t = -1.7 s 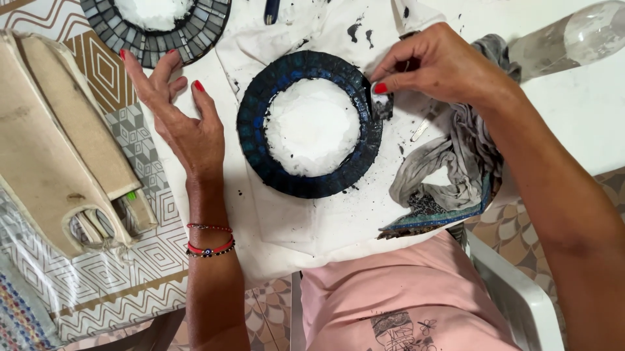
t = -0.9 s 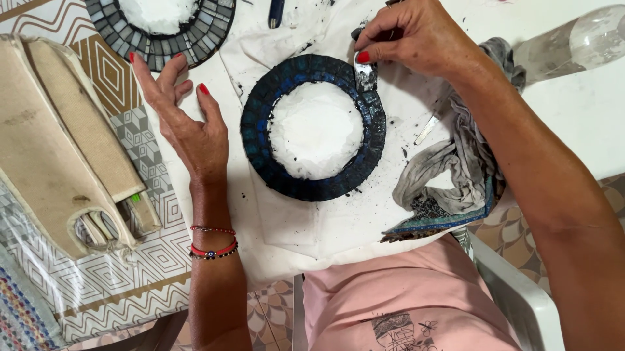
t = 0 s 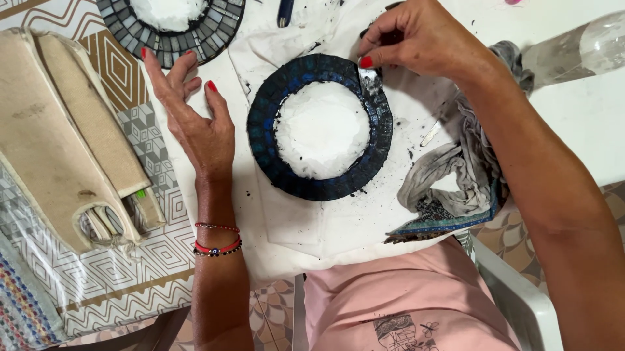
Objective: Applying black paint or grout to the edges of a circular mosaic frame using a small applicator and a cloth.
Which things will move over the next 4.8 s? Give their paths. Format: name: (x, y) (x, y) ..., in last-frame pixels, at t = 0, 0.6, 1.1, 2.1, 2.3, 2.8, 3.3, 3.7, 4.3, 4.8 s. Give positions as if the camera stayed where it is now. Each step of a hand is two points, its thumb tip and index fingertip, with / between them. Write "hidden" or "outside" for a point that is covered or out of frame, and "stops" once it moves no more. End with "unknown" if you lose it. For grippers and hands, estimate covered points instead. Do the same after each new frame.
small flat grout applicator: (369, 80) (351, 52) (356, 59) (370, 62) (385, 35) (381, 188) (346, 211) (345, 199) (345, 202) (356, 203)
left hand: (203, 87)/(147, 59) (205, 86)/(147, 57) (204, 86)/(147, 57) (204, 84)/(148, 56) (203, 85)/(147, 58) (205, 80)/(151, 68) (208, 86)/(193, 81) (208, 87)/(200, 89) stops
right hand: (362, 62)/(354, 54) (347, 33)/(343, 27) (354, 35)/(351, 32) (372, 36)/(371, 32) (399, 18)/(404, 8) (403, 199)/(403, 197) (357, 218)/(354, 225) (351, 213)/(346, 216) (346, 218)/(343, 216) (358, 220)/(359, 226)

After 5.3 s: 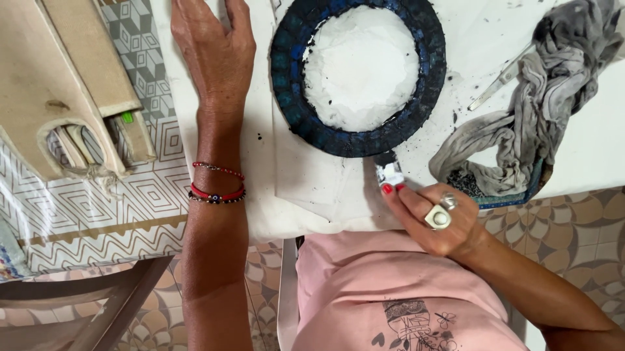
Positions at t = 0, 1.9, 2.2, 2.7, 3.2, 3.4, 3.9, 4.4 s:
small flat grout applicator: (388, 170) (365, 160) (362, 171) (375, 171) (393, 157) (400, 165) (397, 160) (398, 157)
left hand: outside outside/(223, 12) outside outside outside outside outside outside
right hand: (388, 191)/(389, 193) (363, 181)/(361, 184) (364, 193)/(362, 193) (375, 193)/(375, 193) (391, 178)/(393, 180) (401, 187)/(402, 188) (400, 187)/(400, 185) (397, 175)/(396, 174)

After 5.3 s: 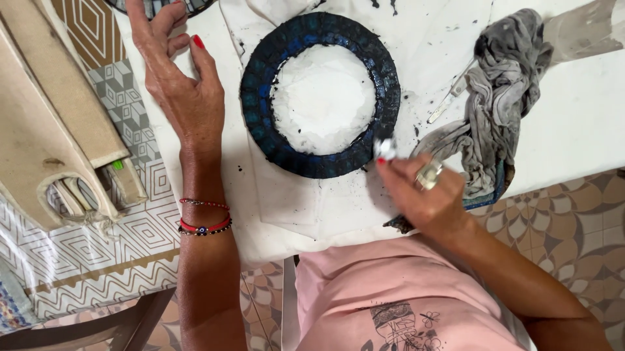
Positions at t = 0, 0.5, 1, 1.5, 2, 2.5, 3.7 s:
small flat grout applicator: (384, 148) (352, 178) (283, 179) (316, 187) (344, 61) outside outside
left hand: (187, 40)/(129, 3) (192, 39)/(176, 34) (196, 44)/(194, 56) (195, 44)/(196, 62) (194, 26)/outside outside outside
right hand: (383, 166)/(383, 155) (353, 193)/(353, 194) (289, 193)/(286, 199) (326, 201)/(323, 206) outside outside outside

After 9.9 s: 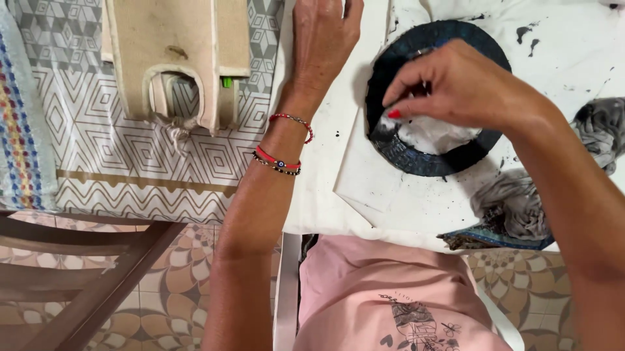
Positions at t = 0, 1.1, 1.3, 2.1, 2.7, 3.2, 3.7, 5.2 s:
small flat grout applicator: (385, 127) (387, 59) (410, 35) (415, 28) (428, 13) (426, 26) (422, 32) (455, 18)
left hand: (347, 0)/(346, 10) outside outside outside outside outside outside outside
right hand: (390, 119)/(382, 108) (392, 47)/(397, 32) (421, 22)/(424, 7) (429, 15)/(433, 0) outside (437, 12)/(446, 1) (429, 21)/(439, 13) (470, 4)/outside

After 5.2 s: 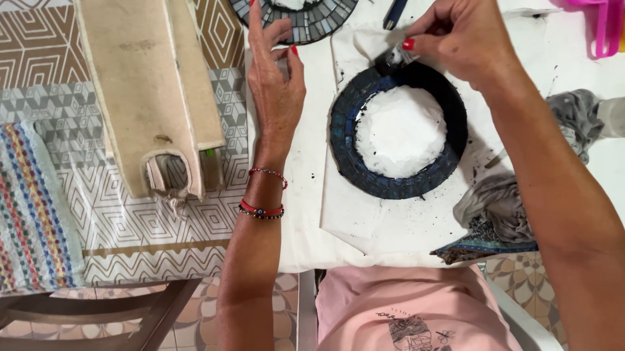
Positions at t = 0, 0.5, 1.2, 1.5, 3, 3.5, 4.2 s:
small flat grout applicator: (394, 59) (387, 57) (361, 74) (394, 64) (378, 71) (377, 71) (425, 63)
right hand: (403, 45)/(406, 34) (397, 42)/(399, 36) (375, 61)/(377, 53) (406, 47)/(407, 45) (390, 55)/(392, 54) (386, 62)/(389, 58) (438, 51)/(438, 48)

